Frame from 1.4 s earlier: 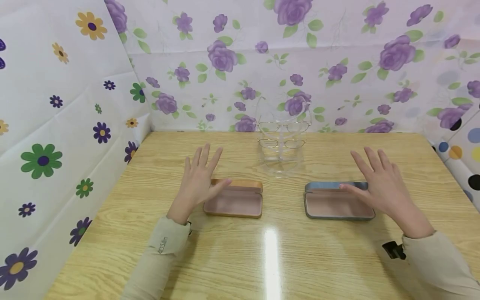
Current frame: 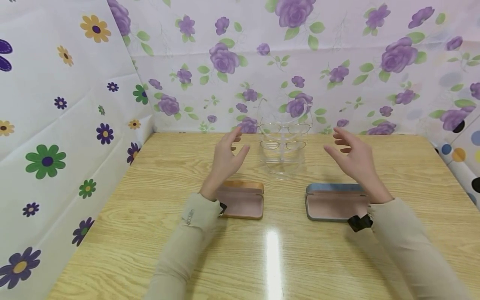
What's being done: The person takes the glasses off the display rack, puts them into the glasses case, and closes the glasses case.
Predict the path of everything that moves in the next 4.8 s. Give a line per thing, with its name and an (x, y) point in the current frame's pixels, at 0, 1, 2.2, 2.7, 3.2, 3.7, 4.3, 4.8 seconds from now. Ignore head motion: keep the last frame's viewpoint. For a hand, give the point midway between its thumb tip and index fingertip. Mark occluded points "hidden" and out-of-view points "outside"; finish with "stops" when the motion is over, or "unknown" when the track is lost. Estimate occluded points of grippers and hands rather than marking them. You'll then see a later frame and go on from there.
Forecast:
thin gold-framed glasses: (284, 127) (284, 126) (284, 127) (285, 134) (285, 138) (287, 145) (288, 156) (289, 164)
left hand: (242, 136) (256, 130) (254, 131) (253, 136) (252, 140) (253, 147) (255, 155) (255, 162)
right hand: (324, 138) (306, 125) (305, 127) (308, 133) (310, 139) (312, 146) (315, 156) (316, 165)

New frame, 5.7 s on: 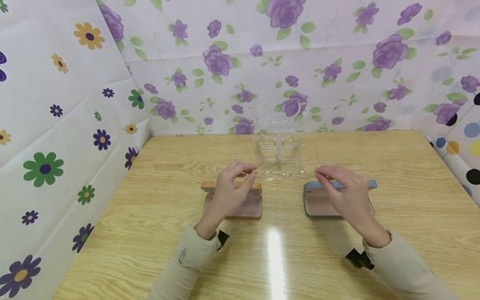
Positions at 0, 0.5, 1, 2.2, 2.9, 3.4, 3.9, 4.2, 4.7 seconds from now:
thin gold-framed glasses: (285, 173) (284, 177) (283, 181) stops

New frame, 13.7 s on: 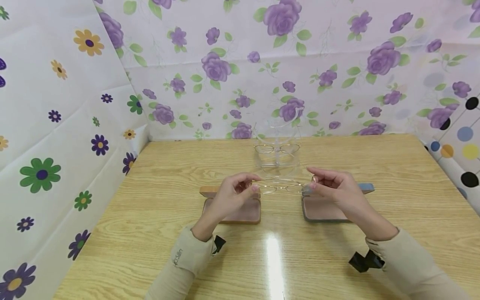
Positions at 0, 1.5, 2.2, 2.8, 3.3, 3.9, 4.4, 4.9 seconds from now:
right hand: (304, 175) (303, 179) (302, 181) (301, 182) (301, 183) (301, 184) (300, 186) (301, 190)

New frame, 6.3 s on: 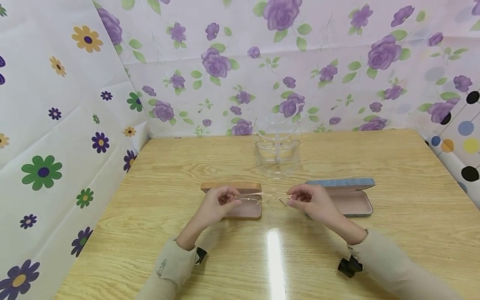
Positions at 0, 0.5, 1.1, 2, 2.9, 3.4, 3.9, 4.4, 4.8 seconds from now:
thin gold-framed glasses: (263, 197) (254, 200) (242, 201) (234, 205) stops
left hand: (237, 199) (231, 200) (219, 200) (211, 203) (210, 202) (204, 197) (199, 178) (207, 182) (207, 185)
right hand: (283, 197) (274, 201) (263, 200) (252, 204) (251, 205) (257, 196) (255, 180) (251, 184) (251, 186)

